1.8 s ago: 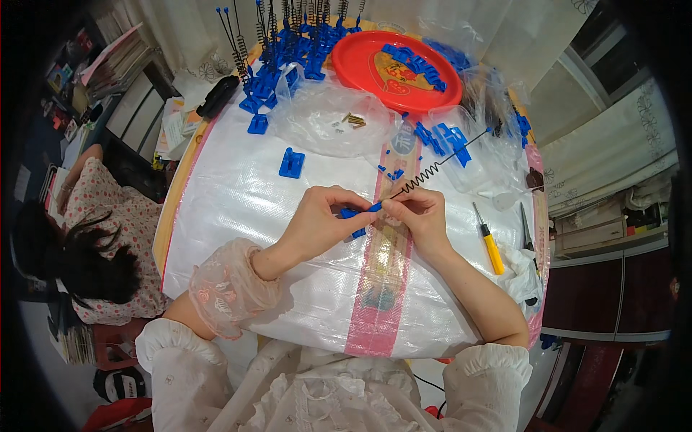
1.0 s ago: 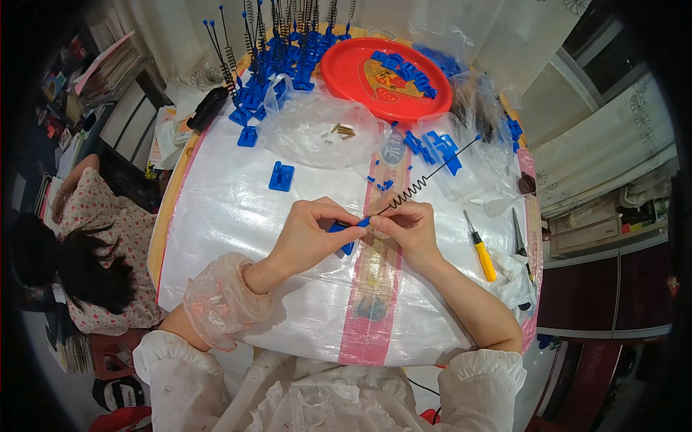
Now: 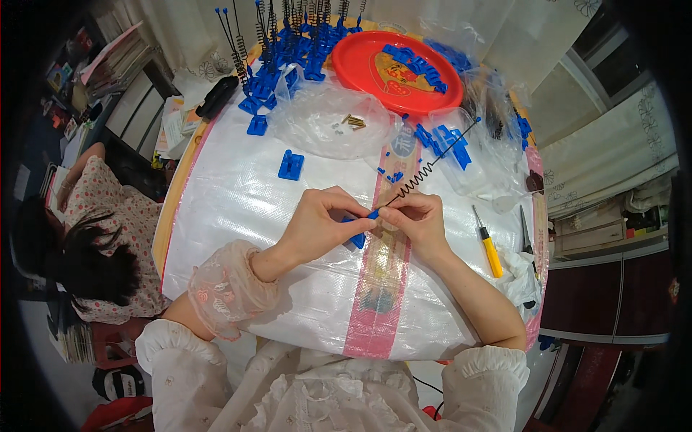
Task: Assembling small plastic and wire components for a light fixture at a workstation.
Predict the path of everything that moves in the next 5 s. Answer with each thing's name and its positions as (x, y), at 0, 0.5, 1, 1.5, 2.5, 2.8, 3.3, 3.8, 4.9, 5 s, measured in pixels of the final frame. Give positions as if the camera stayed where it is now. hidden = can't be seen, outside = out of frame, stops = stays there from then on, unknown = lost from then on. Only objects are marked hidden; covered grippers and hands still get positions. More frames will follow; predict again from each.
black spring wire with blue plastic base: (407, 188) (406, 188) (404, 185) (407, 189) (412, 199) (412, 202) (411, 200) (412, 200) (413, 188) (412, 188)

